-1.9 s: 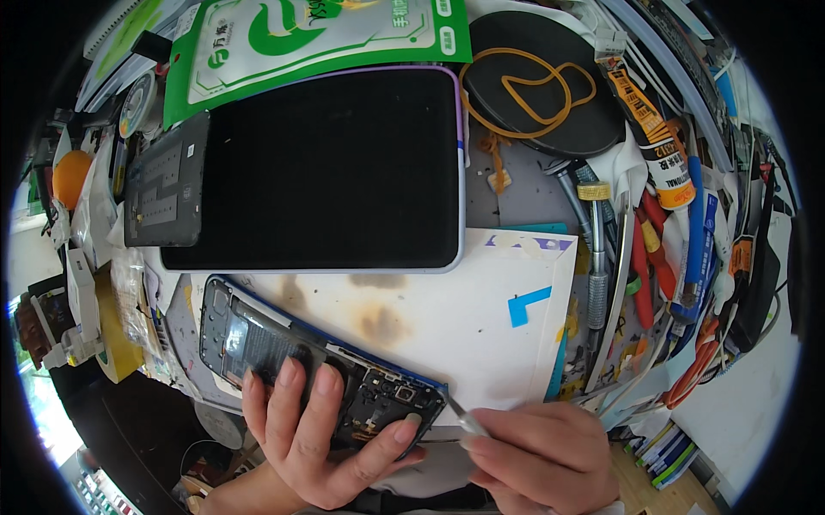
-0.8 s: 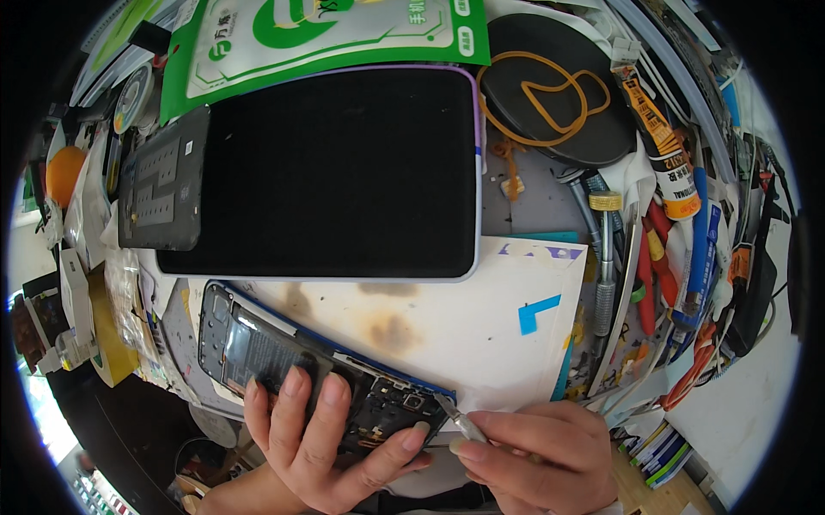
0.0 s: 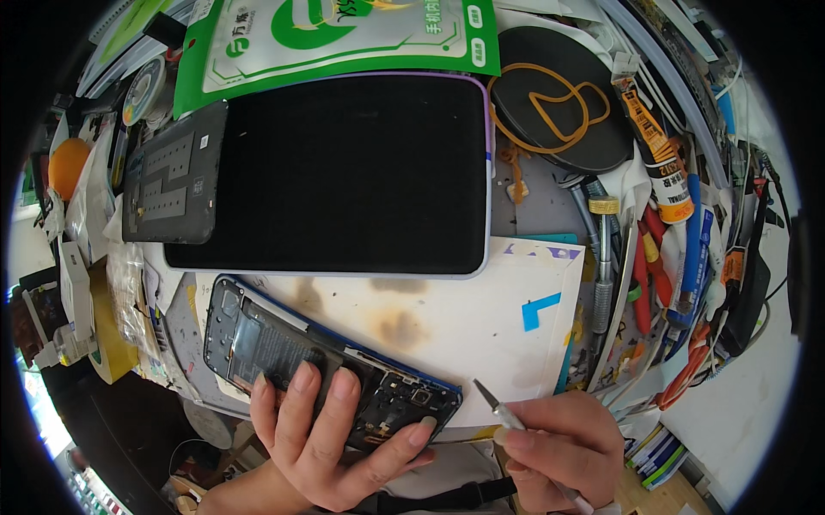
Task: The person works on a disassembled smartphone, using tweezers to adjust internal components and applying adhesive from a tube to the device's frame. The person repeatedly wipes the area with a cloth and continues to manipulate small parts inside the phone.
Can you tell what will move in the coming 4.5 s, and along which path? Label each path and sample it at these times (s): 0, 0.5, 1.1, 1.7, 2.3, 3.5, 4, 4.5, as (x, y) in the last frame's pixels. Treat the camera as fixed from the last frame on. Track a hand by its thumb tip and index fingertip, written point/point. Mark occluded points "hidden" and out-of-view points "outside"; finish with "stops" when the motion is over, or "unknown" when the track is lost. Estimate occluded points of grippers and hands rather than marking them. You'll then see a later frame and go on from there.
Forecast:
opened blue smartphone: (329, 367) (329, 357) (332, 352) (318, 359) (304, 375) stops
pink and silver craft knife: (528, 440) (527, 366) (520, 375) (618, 483) (425, 461) (425, 463) (440, 476) (432, 469)
left hand: (417, 459)/(419, 421) (426, 445)/(433, 411) (430, 446)/(432, 409) (385, 464)/(403, 445) (355, 462)/(336, 388) (352, 471)/(340, 398) (349, 474)/(337, 397) unknown
right hand: (491, 438)/(491, 420) (476, 406)/(473, 383) (507, 392)/(487, 376) (579, 485)/(569, 481) (428, 478)/(406, 457) (433, 467)/(414, 447) (455, 484)/(438, 459) (452, 474)/(431, 457)

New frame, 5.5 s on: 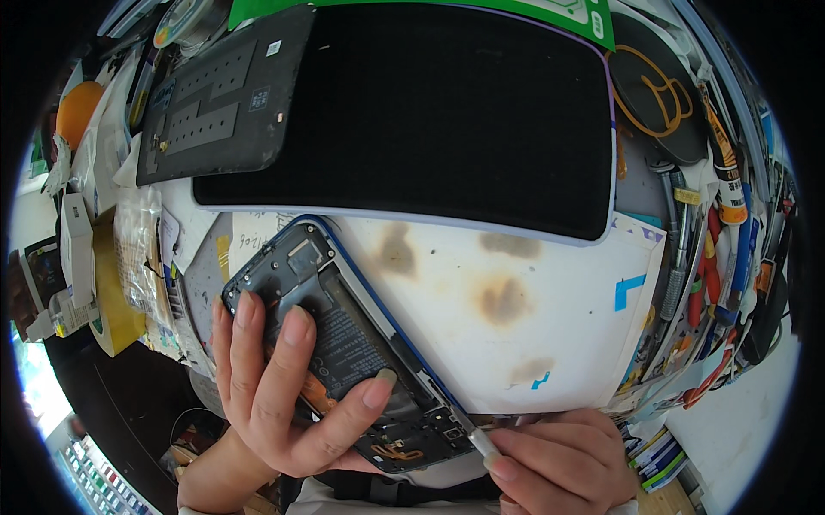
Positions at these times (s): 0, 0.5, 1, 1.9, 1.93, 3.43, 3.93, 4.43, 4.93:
pink and silver craft knife: (504, 471) (497, 466) (497, 464) (498, 466) (500, 467) (493, 467) (478, 461) (478, 458) (487, 455)
right hand: (511, 469)/(496, 448) (499, 457)/(489, 449) (492, 454)/(486, 452) (494, 447)/(484, 441) (493, 449)/(483, 442) (488, 448)/(477, 444) (483, 452)/(477, 444) (485, 454)/(476, 445) (486, 444)/(491, 415)

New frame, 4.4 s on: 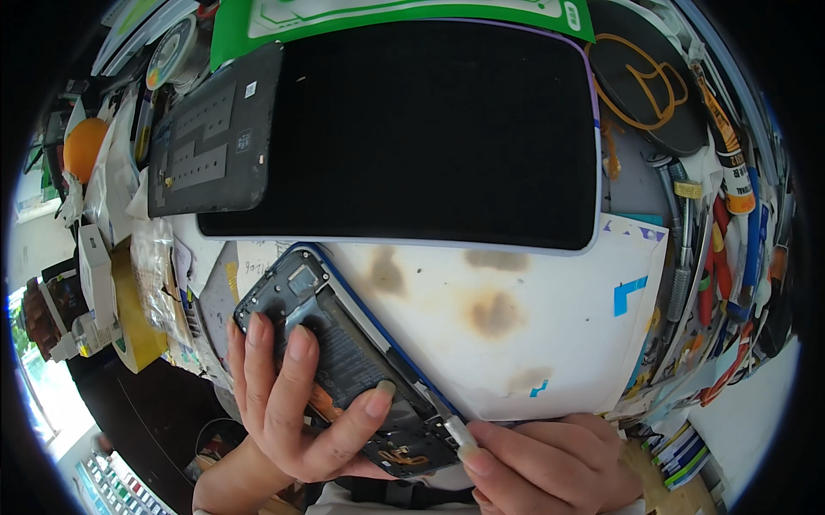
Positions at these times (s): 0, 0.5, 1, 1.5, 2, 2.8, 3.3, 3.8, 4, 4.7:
right hand: (490, 459)/(476, 452) (484, 451)/(482, 425) (492, 453)/(477, 446) (492, 452)/(478, 443) (491, 451)/(478, 440) (490, 449)/(478, 442) (485, 454)/(478, 445) (486, 453)/(478, 444) (485, 449)/(476, 440) (489, 461)/(484, 439)

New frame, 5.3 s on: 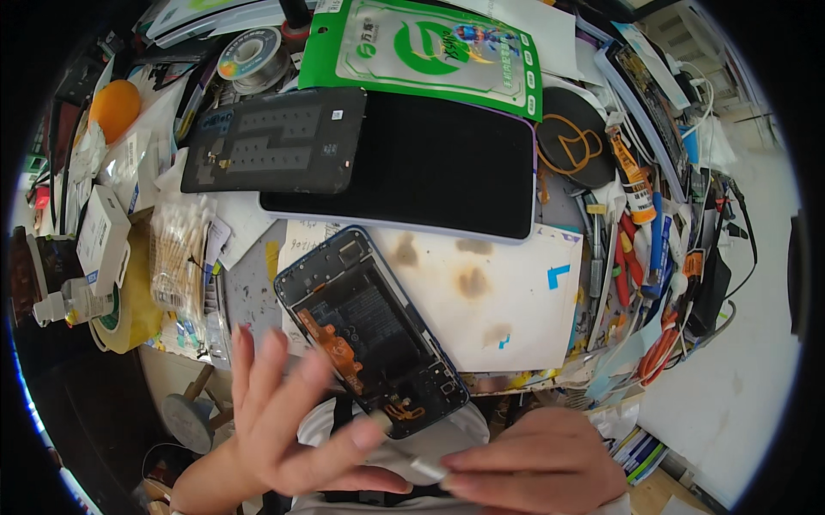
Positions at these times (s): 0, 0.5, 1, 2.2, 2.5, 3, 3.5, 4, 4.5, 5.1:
pink and silver craft knife: (462, 484) outside (513, 424) (487, 423) (477, 415) (474, 413) (485, 395) (479, 385) (474, 375) (494, 364)
left hand: (400, 490)/(385, 414) (349, 471)/(335, 462) (370, 467)/(317, 380) (429, 424)/(400, 332) (430, 425)/(403, 333) unknown
right hand: outside/(461, 481) outside (493, 438)/(499, 413) (483, 436)/(484, 416) (471, 421)/(472, 402) (472, 421)/(473, 403) (481, 423)/(485, 394) (539, 403)/(525, 375) (470, 375)/(481, 358) (490, 360)/(497, 349)

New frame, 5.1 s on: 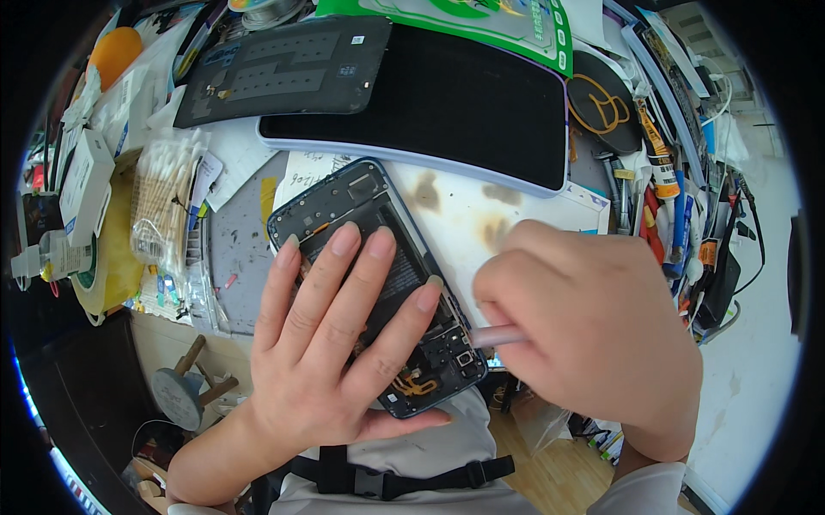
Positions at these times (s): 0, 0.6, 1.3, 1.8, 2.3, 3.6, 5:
pink and silver craft knife: (518, 333) (657, 388) (476, 392) (490, 369) (487, 365) (486, 384) (483, 370)
left hand: (448, 417)/(417, 287) (421, 409)/(415, 305) (420, 420)/(402, 275) (414, 420)/(406, 286) (409, 414)/(409, 288) stops
right hand: (512, 329)/(523, 315) (721, 356)/(633, 333) (466, 394)/(476, 389) (470, 375)/(488, 357) (473, 386)/(488, 360) (478, 392)/(484, 388) (481, 401)/(480, 380)

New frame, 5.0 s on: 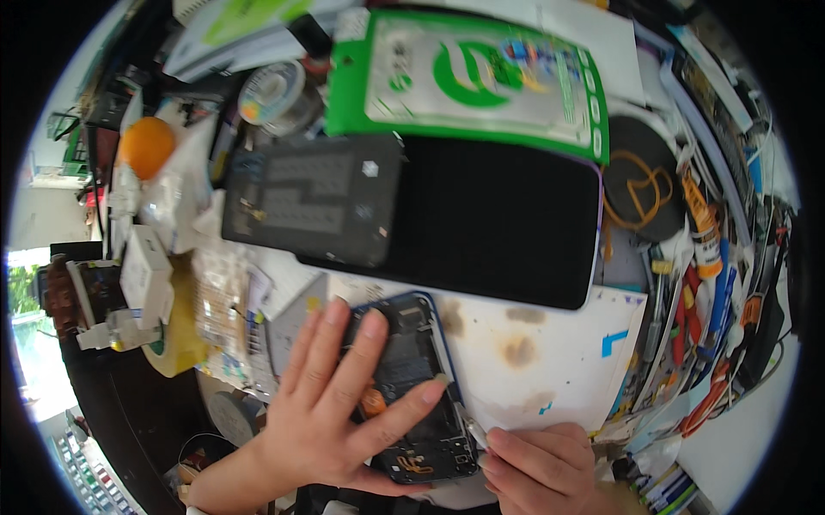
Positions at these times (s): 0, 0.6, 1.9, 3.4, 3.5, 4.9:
opened blue smartphone: (407, 390) (416, 389) hidden (429, 385) stops
pink and silver craft knife: (498, 454) (574, 504) (533, 404) (631, 433) (633, 437) outside
small dark adhesive strip: hidden hidden hidden (530, 351) (528, 358) outside
right hand: (492, 478)/(493, 463) outside/(572, 493) (524, 368)/(522, 358) (562, 367)/(548, 355) (557, 378)/(544, 364) outside

